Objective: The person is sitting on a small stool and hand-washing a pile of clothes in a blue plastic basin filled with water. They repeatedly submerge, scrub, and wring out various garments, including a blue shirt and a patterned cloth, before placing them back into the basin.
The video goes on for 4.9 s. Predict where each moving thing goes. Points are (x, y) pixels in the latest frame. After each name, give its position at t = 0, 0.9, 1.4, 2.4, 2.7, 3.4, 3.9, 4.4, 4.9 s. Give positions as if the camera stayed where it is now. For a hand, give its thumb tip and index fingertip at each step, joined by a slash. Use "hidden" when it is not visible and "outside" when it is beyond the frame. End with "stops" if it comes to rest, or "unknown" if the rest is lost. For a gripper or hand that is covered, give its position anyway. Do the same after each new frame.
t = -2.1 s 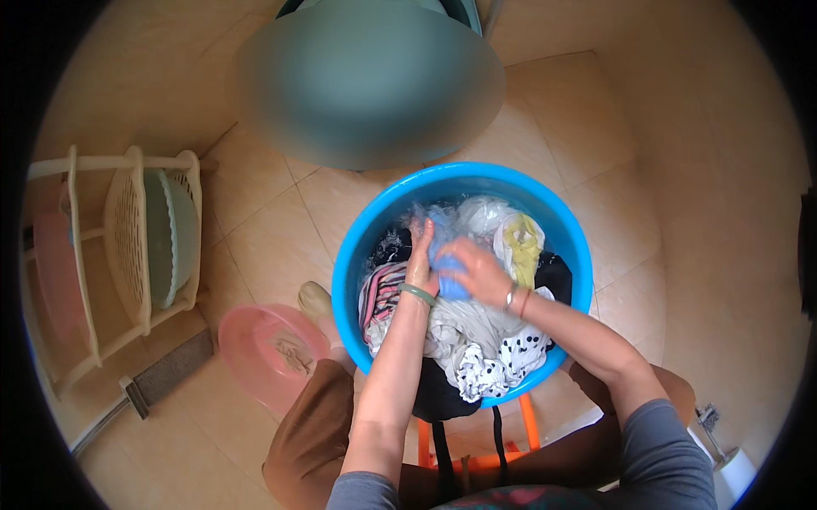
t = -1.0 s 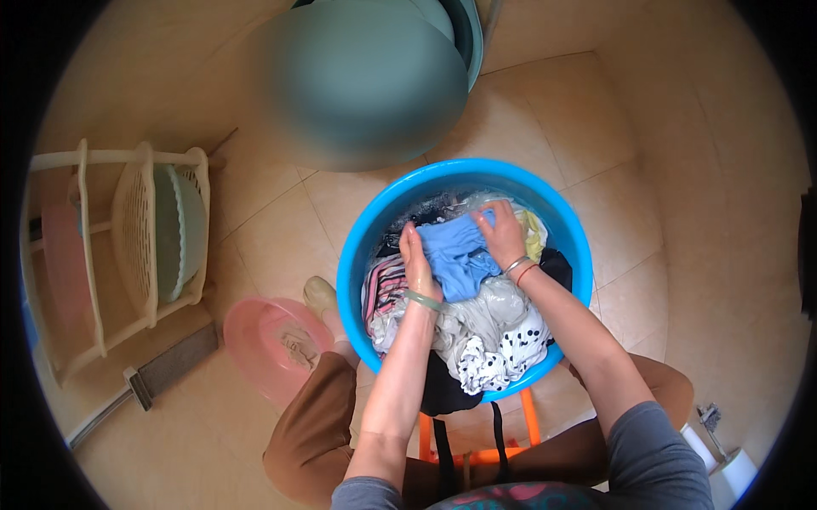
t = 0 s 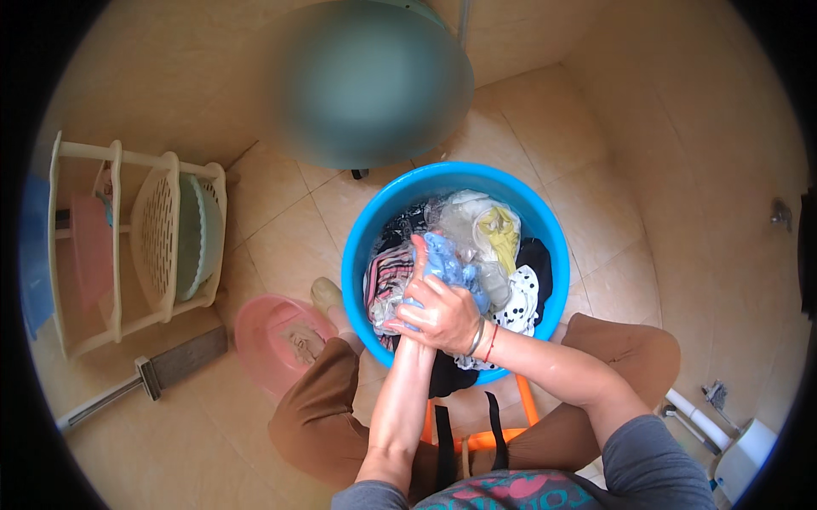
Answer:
light blue garment: (448, 265) (431, 212) (432, 221) (445, 347) (461, 447) (493, 411) (476, 398) (501, 375) (469, 408)
left hand: (428, 260)/(432, 244) (422, 209)/(407, 191) (427, 209)/(417, 196) (396, 339)/(438, 326) (425, 454)/(468, 421) (470, 396)/(493, 376) (450, 391)/(475, 383) (484, 384)/(504, 373) (457, 421)/(456, 388)
right hand: (398, 322)/(409, 312) (441, 206)/(432, 190) (412, 277)/(412, 265) (458, 308)/(482, 314) (472, 423)/(470, 413) (475, 410)/(482, 408) (452, 434)/(459, 428) (494, 399)/(500, 398) (498, 374)/(490, 380)

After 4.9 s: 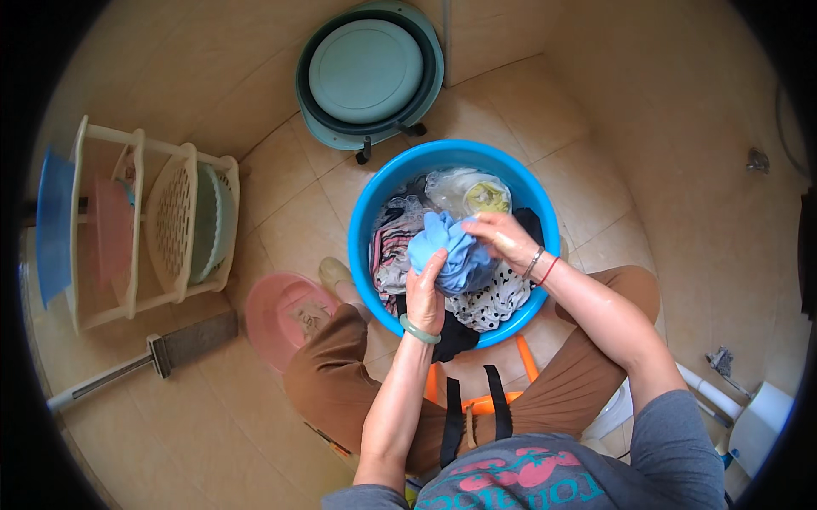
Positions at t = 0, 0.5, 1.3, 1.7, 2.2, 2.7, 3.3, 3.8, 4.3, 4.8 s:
light blue garment: (451, 251) (440, 248) (463, 261) (446, 245) (463, 245) (483, 227) (458, 240) (478, 232) (484, 227) (477, 233)
left hand: (440, 253)/(439, 236) (426, 236)/(452, 234) (426, 243)/(444, 236) (439, 262)/(420, 212) (492, 324)/(485, 281) (393, 244)/(396, 235) (477, 280)/(480, 254) (453, 245)/(454, 244) (478, 235)/(475, 255) (447, 238)/(451, 245)
right hand: (470, 215)/(467, 230) (442, 246)/(452, 250) (457, 226)/(468, 236) (458, 247)/(454, 240) (451, 244)/(427, 206) (470, 237)/(456, 206) (471, 210)/(466, 230) (495, 194)/(482, 200) (498, 198)/(485, 207) (490, 216)/(482, 226)

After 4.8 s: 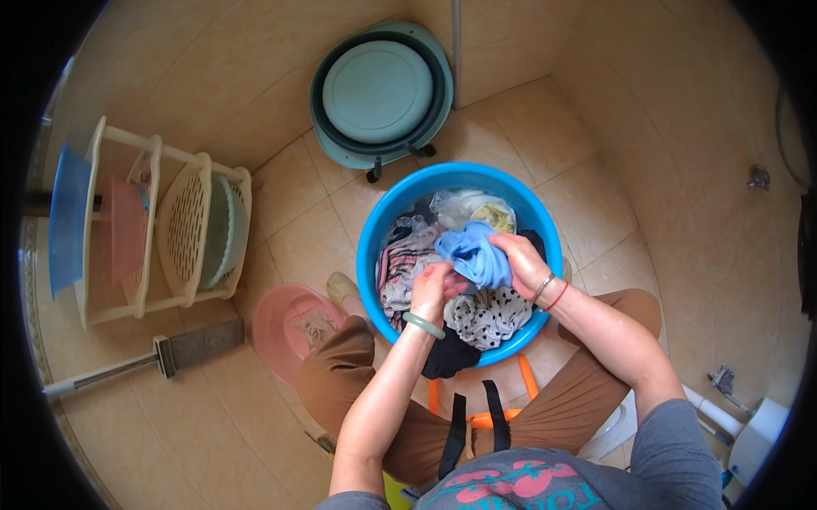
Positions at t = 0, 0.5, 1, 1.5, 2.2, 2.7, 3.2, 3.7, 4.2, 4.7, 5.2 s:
light blue garment: (475, 254) (445, 256) (455, 258) (449, 261) (439, 251) (439, 265) (449, 263) (453, 277) (445, 275) (459, 256) (457, 257)
left hand: (448, 258)/(452, 264) (440, 274)/(438, 271) (413, 295)/(396, 265) (442, 285)/(428, 256) (414, 254)/(422, 257) (404, 241)/(434, 241) (413, 260)/(433, 262) (439, 266)/(453, 262) (437, 265)/(450, 262) (431, 258)/(451, 255) (426, 261)/(440, 260)
right hand: (487, 239)/(480, 248) (461, 259)/(463, 249) (482, 206)/(482, 217) (462, 228)/(462, 245) (461, 269)/(456, 245) (412, 319)/(421, 302) (423, 288)/(432, 290) (445, 254)/(452, 256) (438, 248)/(446, 254) (430, 286)/(440, 287) (432, 266)/(442, 269)

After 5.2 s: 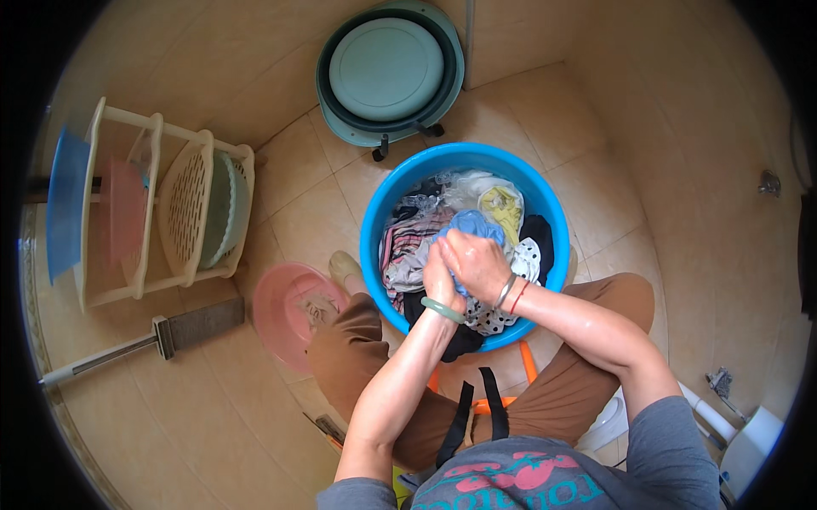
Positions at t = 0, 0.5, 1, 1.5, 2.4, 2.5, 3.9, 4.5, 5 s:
light blue garment: (468, 237) (470, 246) (459, 258) (450, 256) (442, 255) (442, 258) (482, 250) (484, 260) (478, 264)
left hand: (434, 240)/(449, 239) (444, 239)/(461, 241) (503, 287)/(495, 300) (457, 270)/(468, 285) (418, 241)/(418, 230) (414, 238)/(420, 230) (435, 247)/(445, 243) (436, 250)/(448, 248) (446, 233)/(455, 251)
right hand: (442, 245)/(452, 248) (457, 237)/(466, 242) (456, 261)/(464, 240) (455, 196)/(450, 199) (443, 228)/(448, 213) (440, 248)/(440, 230) (441, 277)/(439, 271) (445, 257)/(451, 255) (465, 214)/(471, 221)

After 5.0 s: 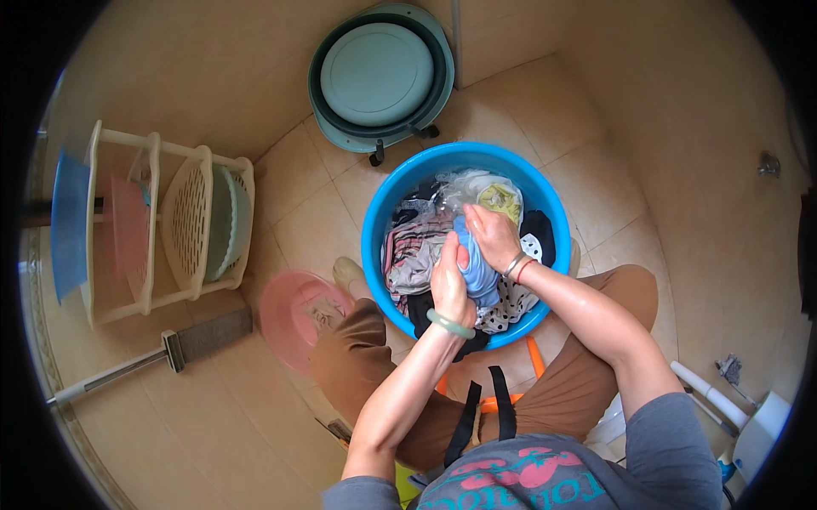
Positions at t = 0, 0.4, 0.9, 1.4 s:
light blue garment: (476, 264) (468, 249) (460, 223) (472, 242)
left hand: (443, 234)/(452, 251) (499, 268)/(501, 285) (460, 239)/(445, 237) (451, 274)/(439, 256)
right hand: (462, 214)/(469, 220) (473, 212)/(452, 230) (470, 284)/(464, 274) (486, 193)/(470, 191)

